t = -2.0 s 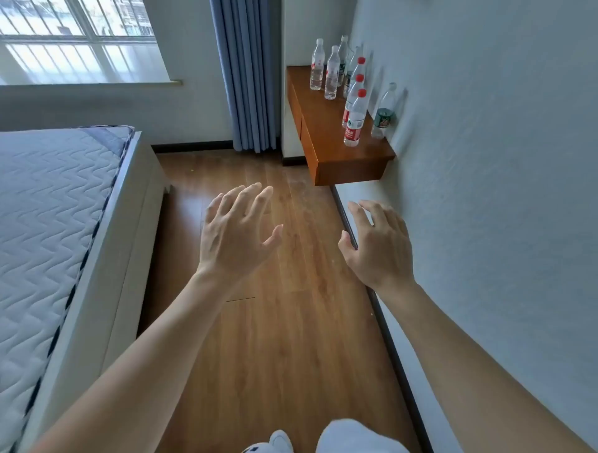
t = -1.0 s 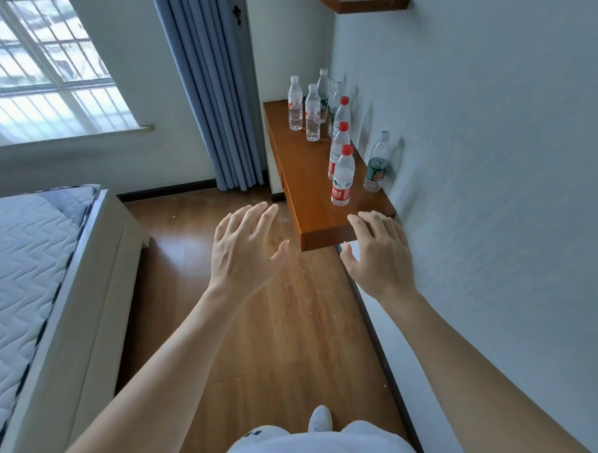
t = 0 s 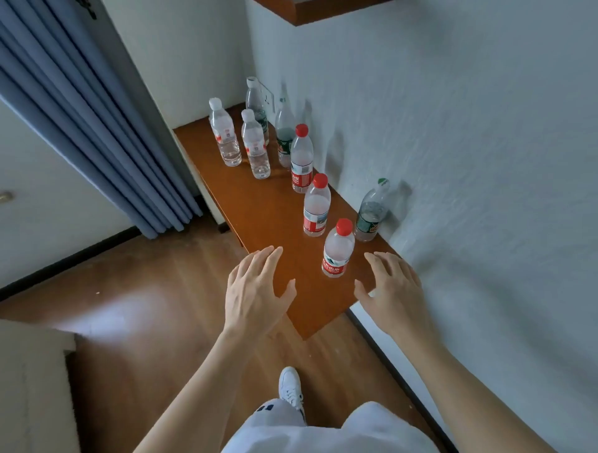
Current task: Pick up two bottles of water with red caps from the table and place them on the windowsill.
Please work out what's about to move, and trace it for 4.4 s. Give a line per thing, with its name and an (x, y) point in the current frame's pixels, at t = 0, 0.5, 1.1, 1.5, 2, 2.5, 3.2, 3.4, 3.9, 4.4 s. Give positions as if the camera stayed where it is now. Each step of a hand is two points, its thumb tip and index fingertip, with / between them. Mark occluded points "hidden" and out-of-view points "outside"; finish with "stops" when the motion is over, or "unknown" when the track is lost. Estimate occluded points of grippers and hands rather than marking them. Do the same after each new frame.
red-capped water bottle: (338, 249) (338, 249) (339, 246) (348, 213) (343, 175) (258, 200) (104, 262) (34, 246) outside outside
red-capped water bottle: (317, 206) (317, 206) (319, 200) (300, 182) (269, 174) (153, 238) outside outside outside outside
left hand: (293, 278)/(278, 251) (305, 232)/(289, 209) (331, 217)/(317, 195) (318, 198)/(301, 175) (298, 184)/(269, 160) (191, 236)/(158, 229) (39, 325)/outside outside outside outside
right hand: (357, 283)/(370, 259) (323, 266)/(355, 243) (316, 253)/(340, 238) (323, 226)/(349, 208) (316, 191)/(344, 169) (235, 224)/(255, 192) (89, 295)/(98, 254) (19, 279)/(30, 244) outside outside

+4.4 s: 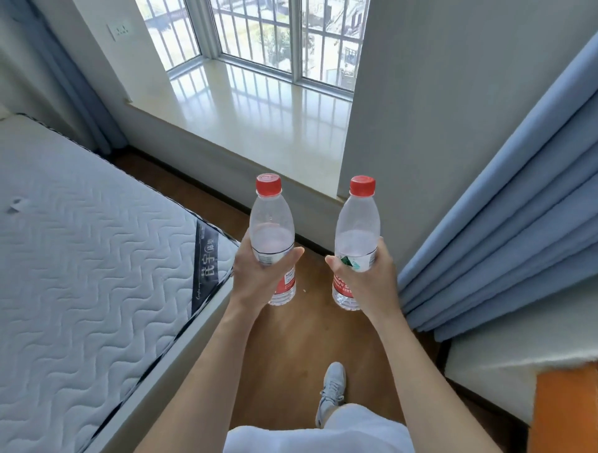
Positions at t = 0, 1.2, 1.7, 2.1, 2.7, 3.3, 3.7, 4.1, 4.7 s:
red-capped water bottle: (356, 244) (261, 78) (208, 61) (166, 37) (130, 23) (95, 9) (128, 0) (163, 12) (182, 51)
red-capped water bottle: (273, 240) (210, 87) (163, 69) (127, 44) (95, 29) (54, 2) outside outside (163, 42)
left hand: (299, 250)/(274, 230) (229, 99)/(207, 91) (182, 80)/(162, 78) (145, 62)/(127, 55) (114, 46)/(97, 43) (75, 21)/(62, 16) (118, 20)/(108, 11) (147, 17)/(145, 15) (172, 62)/(173, 57)
right hand: (328, 258)/(353, 239) (252, 97)/(262, 87) (204, 81)/(212, 73) (165, 58)/(170, 49) (129, 41)/(135, 36) (96, 26)/(102, 20) (128, 17)/(138, 16) (162, 29)/(172, 28) (180, 66)/(189, 66)

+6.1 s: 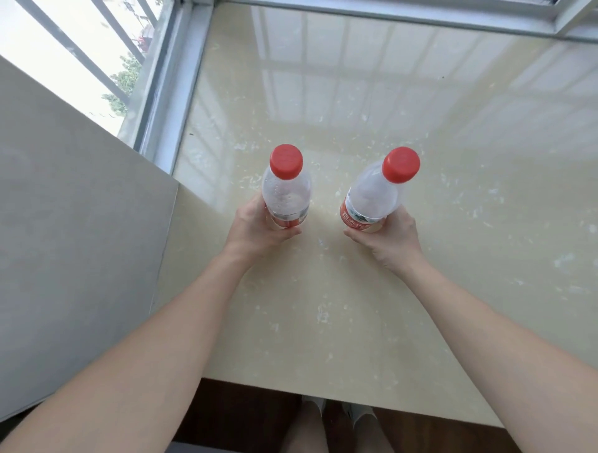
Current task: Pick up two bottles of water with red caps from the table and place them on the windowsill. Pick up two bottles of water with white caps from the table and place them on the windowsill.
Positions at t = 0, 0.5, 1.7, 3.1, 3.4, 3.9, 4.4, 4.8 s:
left hand: (297, 233)/(282, 203) (283, 242)/(268, 200) unknown
right hand: (347, 233)/(366, 203) (369, 245)/(375, 207) unknown

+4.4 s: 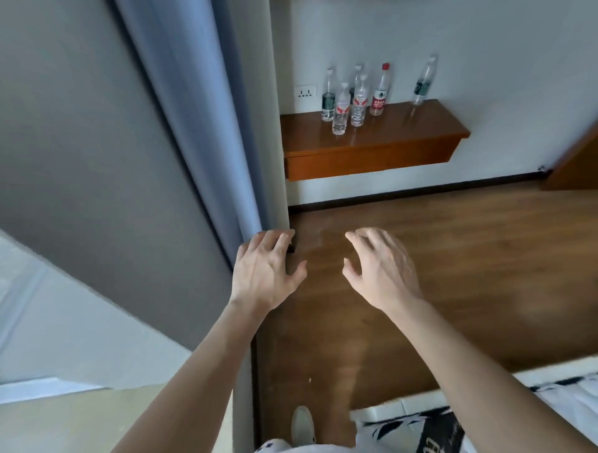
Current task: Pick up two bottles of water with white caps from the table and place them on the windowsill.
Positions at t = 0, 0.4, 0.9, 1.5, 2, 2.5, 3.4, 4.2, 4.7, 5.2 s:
white-capped water bottle: (341, 109) (341, 109) (341, 109) (341, 109) (341, 109) (341, 109) (336, 93) (325, 59) (320, 93) (385, 143)
white-capped water bottle: (360, 102) (360, 102) (360, 102) (360, 102) (360, 102) (360, 102) (357, 86) (347, 56) (331, 76) (360, 120)
left hand: (302, 264)/(288, 238) (332, 199)/(322, 178) (368, 134)/(359, 120) (368, 105)/(359, 94) (341, 107)/(330, 100) (349, 112)/(333, 105) (349, 92)/(337, 88) (338, 56)/(328, 56) (330, 89)/(320, 93) (379, 134)/(378, 143)
right hand: (351, 262)/(354, 240) (367, 211)/(374, 193) (395, 148)/(402, 136) (397, 108)/(400, 99) (375, 100)/(376, 93) (362, 109)/(366, 99) (350, 91)/(354, 83) (339, 62)/(342, 50) (332, 86)/(323, 73) (372, 131)/(353, 122)

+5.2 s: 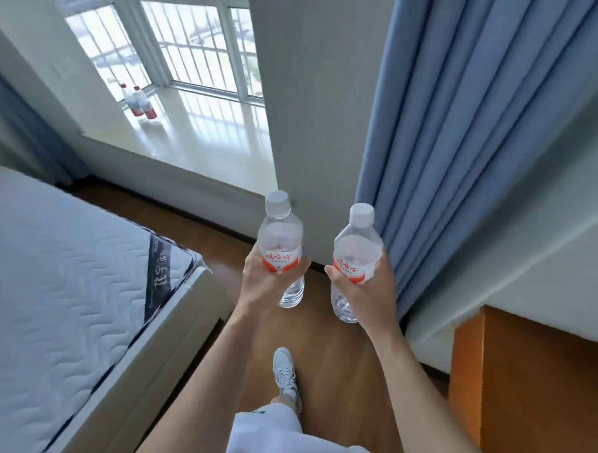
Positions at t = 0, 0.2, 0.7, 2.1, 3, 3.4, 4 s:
white-capped water bottle: (281, 249) (233, 248) (167, 190) (130, 92) (44, 85) (29, 82) (36, 61)
white-capped water bottle: (355, 263) (306, 250) (230, 182) (165, 84) (78, 75) (64, 74) (65, 55)
left hand: (309, 266)/(291, 247) (261, 259)/(240, 244) (191, 191)/(169, 182) (149, 96)/(128, 84) (62, 87)/(45, 82) (47, 86)/(29, 79) (50, 64)/(38, 59)
right hand: (326, 271)/(355, 249) (278, 261)/(307, 237) (211, 193)/(232, 169) (158, 93)/(163, 83) (71, 82)/(77, 74) (57, 80)/(65, 74) (58, 61)/(66, 55)

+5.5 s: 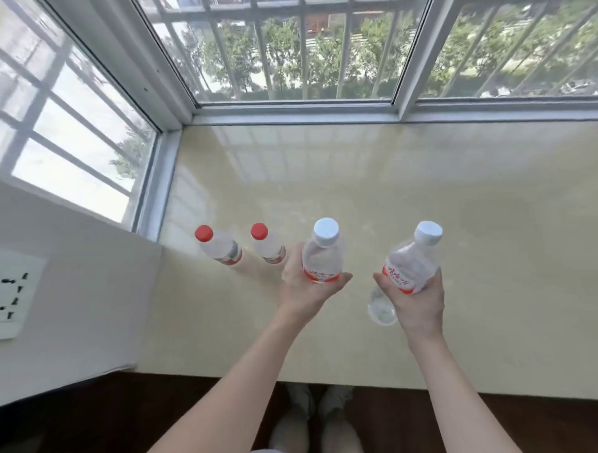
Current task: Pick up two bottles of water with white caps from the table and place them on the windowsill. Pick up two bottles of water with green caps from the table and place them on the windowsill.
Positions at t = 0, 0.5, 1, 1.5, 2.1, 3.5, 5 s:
white-capped water bottle: (322, 262) (328, 244) (332, 248) (335, 244) (334, 247) (334, 247) hidden
white-capped water bottle: (407, 270) (376, 242) (377, 248) (381, 244) (378, 248) (378, 248) hidden
left hand: (349, 276)/(325, 261) (344, 259)/(328, 245) (347, 262)/(327, 236) (345, 266)/(329, 247) (332, 293)/(312, 262) (407, 195)/(378, 89) unknown
right hand: (375, 276)/(405, 261) (354, 253)/(372, 238) (357, 263)/(376, 244) (361, 263)/(376, 246) (386, 292)/(392, 266) (503, 201)/(525, 137) unknown

